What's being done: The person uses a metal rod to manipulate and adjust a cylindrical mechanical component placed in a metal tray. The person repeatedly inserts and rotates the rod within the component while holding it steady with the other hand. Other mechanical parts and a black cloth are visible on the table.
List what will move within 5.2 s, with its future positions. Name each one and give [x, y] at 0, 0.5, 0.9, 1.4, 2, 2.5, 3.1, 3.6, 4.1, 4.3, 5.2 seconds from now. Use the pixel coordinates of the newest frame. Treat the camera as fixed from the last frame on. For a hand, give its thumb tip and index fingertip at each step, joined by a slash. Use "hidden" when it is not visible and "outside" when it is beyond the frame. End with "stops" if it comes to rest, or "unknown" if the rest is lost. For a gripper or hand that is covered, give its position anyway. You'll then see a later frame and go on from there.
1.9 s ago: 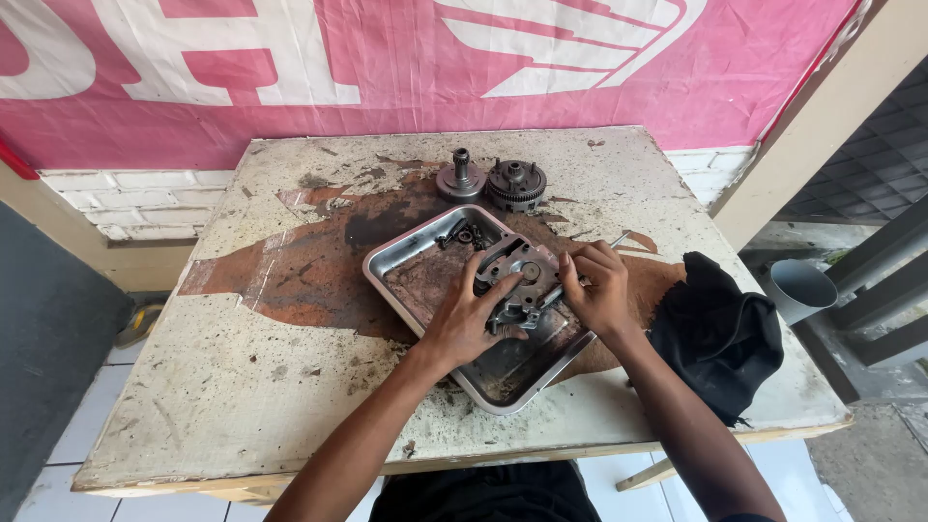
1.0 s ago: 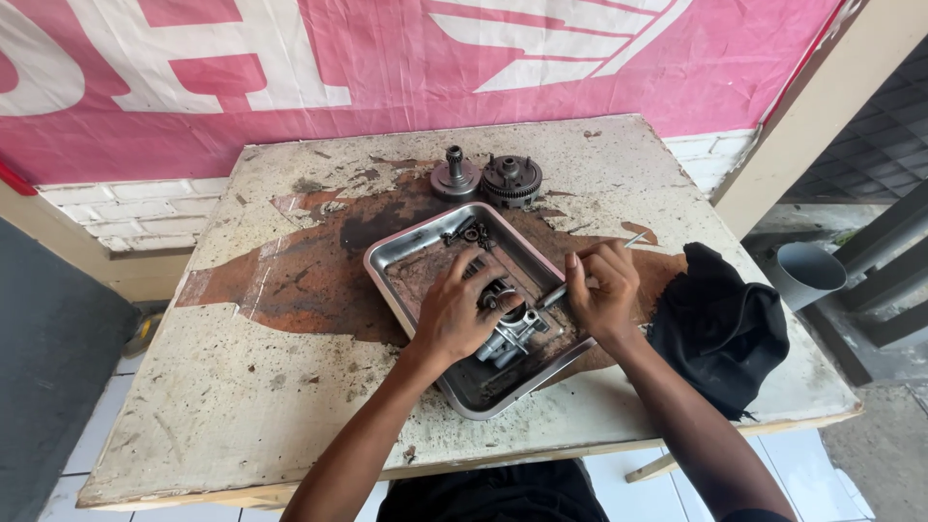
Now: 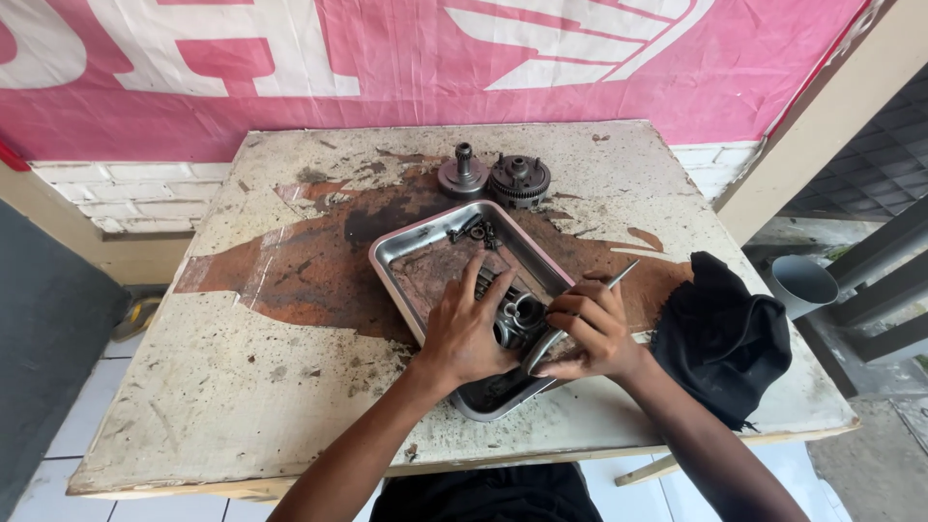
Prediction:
bent metal rod tool: [574, 315] [564, 322] [609, 293] [584, 305] [590, 299] [584, 301] [582, 304] [586, 300] [585, 295] [621, 275] [585, 295]
left hand: [517, 349]/[512, 269] [526, 349]/[507, 281] [538, 352]/[512, 281] [537, 348]/[514, 278] [533, 350]/[515, 282] [538, 349]/[515, 283] [534, 350]/[523, 286] [537, 344]/[522, 282] [540, 352]/[522, 287] [534, 354]/[522, 290] [545, 326]/[525, 288]
right hand: [536, 372]/[547, 322] [532, 352]/[535, 332] [576, 307]/[583, 293] [555, 325]/[554, 307] [558, 320]/[561, 303] [550, 321]/[552, 307] [547, 326]/[546, 310] [558, 317]/[563, 302] [553, 311]/[558, 298] [591, 283]/[598, 273] [556, 295]/[566, 286]

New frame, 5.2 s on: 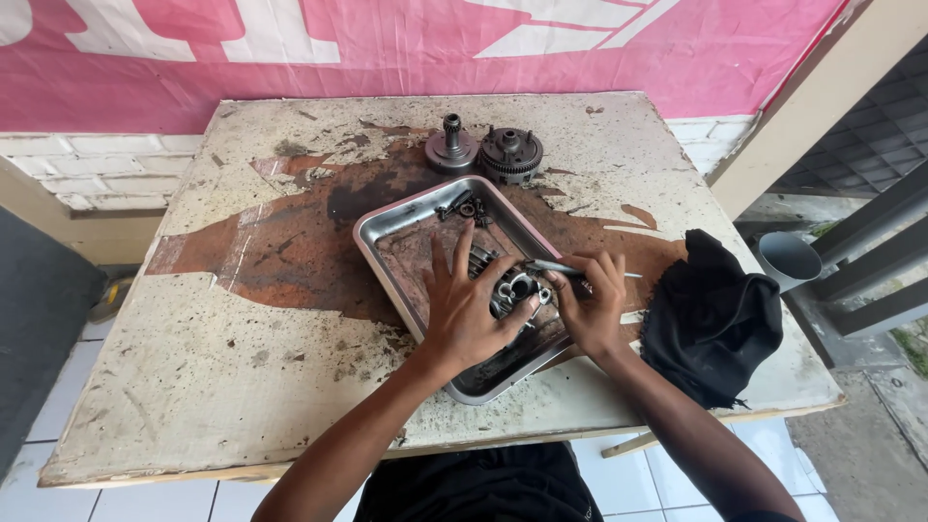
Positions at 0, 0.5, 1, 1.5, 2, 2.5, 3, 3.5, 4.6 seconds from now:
right hand: [548, 270]/[558, 261] [546, 272]/[554, 263] [545, 273]/[551, 263] [551, 269]/[541, 260] [552, 268]/[541, 254] stops

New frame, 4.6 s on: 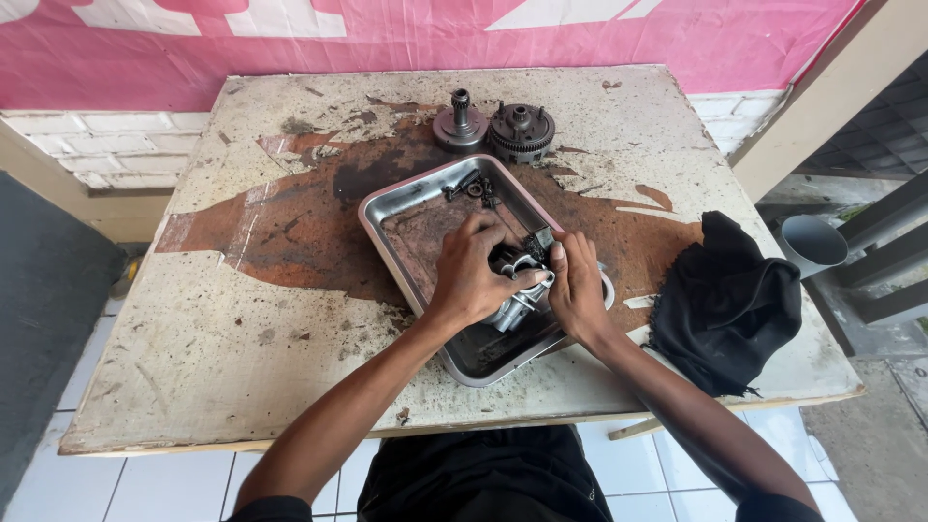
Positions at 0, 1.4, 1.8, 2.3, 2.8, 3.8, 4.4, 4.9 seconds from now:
metal engine cylinder head: [516, 278] [511, 274] [511, 273] [510, 275] [509, 271] [500, 287] stops
bent metal rod tool: [576, 265] [584, 274] [577, 275] [582, 266] [565, 280] [597, 267] [598, 256] [610, 241]
left hand: [536, 277]/[518, 249] [526, 315]/[519, 241] [524, 311]/[521, 241] [525, 303]/[519, 242] [523, 307]/[520, 240] [491, 326]/[516, 233] [484, 291]/[518, 248] [479, 282]/[516, 244]
right hand: [556, 249]/[544, 237] [540, 293]/[549, 271] [533, 301]/[543, 282] [541, 298]/[553, 272] [529, 310]/[537, 288] [561, 291]/[576, 267] [563, 276]/[578, 260] [578, 245]/[591, 238]

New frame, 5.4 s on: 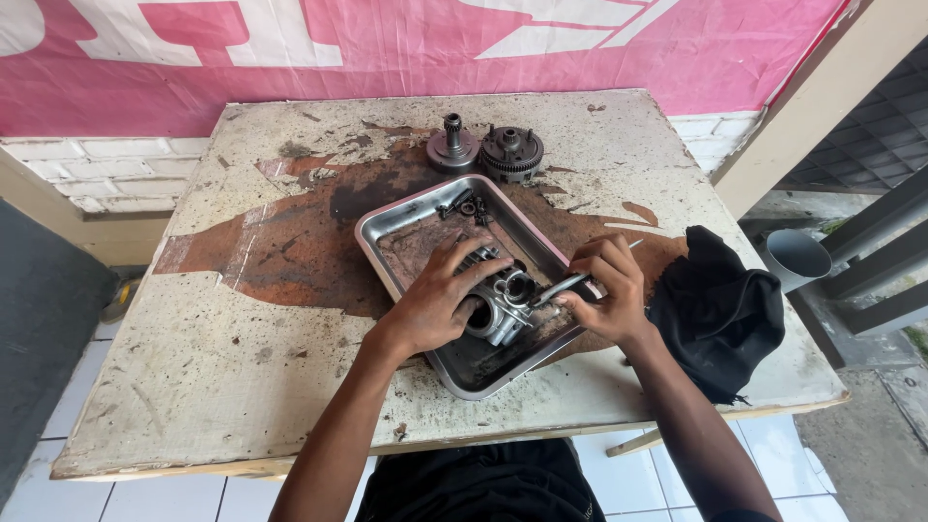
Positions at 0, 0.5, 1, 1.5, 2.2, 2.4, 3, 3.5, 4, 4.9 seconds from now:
right hand: [551, 297]/[567, 277] [561, 292]/[578, 271] [566, 284]/[587, 267] [553, 290]/[573, 273] [555, 289]/[575, 273] [555, 288]/[575, 272] [542, 305]/[570, 282] [551, 298]/[573, 275] stops

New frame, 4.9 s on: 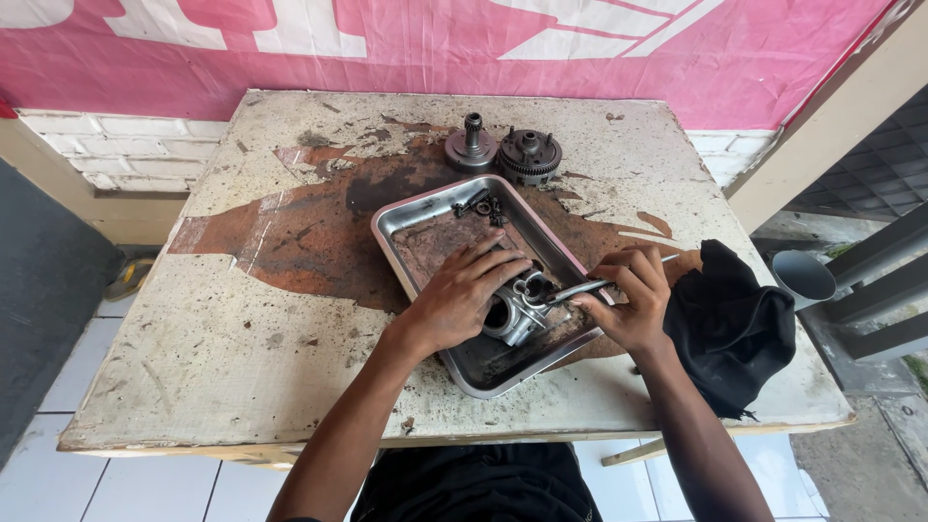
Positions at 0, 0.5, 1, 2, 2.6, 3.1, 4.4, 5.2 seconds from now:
left hand: [485, 291]/[528, 261] [484, 296]/[529, 259] [484, 306]/[528, 259] [484, 296]/[535, 254] [489, 300]/[542, 266] [489, 295]/[542, 267] [495, 313]/[524, 269] [479, 303]/[529, 256]

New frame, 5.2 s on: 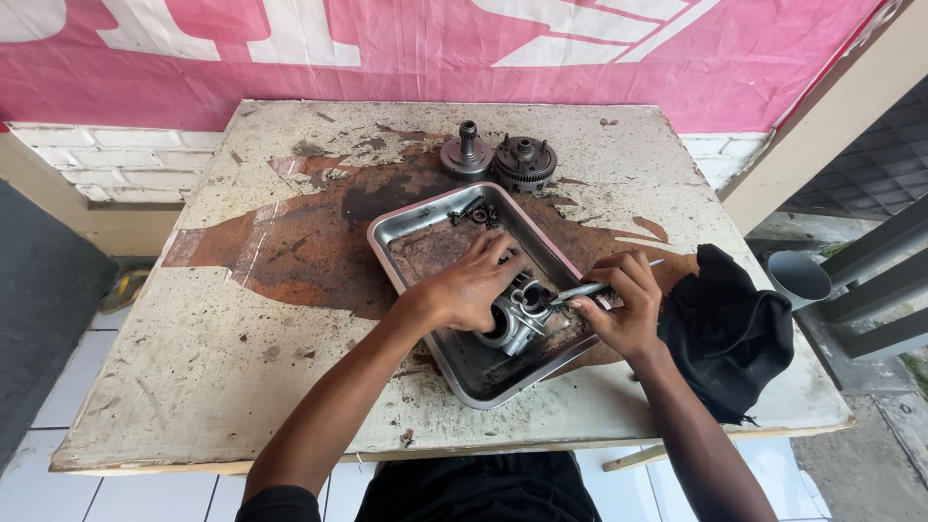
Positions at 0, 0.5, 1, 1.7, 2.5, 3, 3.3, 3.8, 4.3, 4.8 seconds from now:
bent metal rod tool: [603, 284] [604, 284] [603, 283] [602, 284] [570, 312] [577, 306] [599, 293] [619, 286] [609, 291] [599, 296]
left hand: [474, 309]/[524, 262] [478, 302]/[525, 261] [495, 311]/[488, 311] [495, 309]/[492, 308] [497, 308]/[494, 304] [496, 307]/[494, 304] [496, 306]/[495, 302] [495, 305]/[492, 304] stops
right hand: [568, 298]/[584, 281] [569, 297]/[583, 283] [566, 298]/[583, 279] [561, 305]/[587, 283] [525, 339]/[553, 311] [535, 328]/[562, 302] [556, 310]/[581, 288] [571, 302]/[602, 281] [566, 310]/[594, 285] [556, 315]/[581, 290]

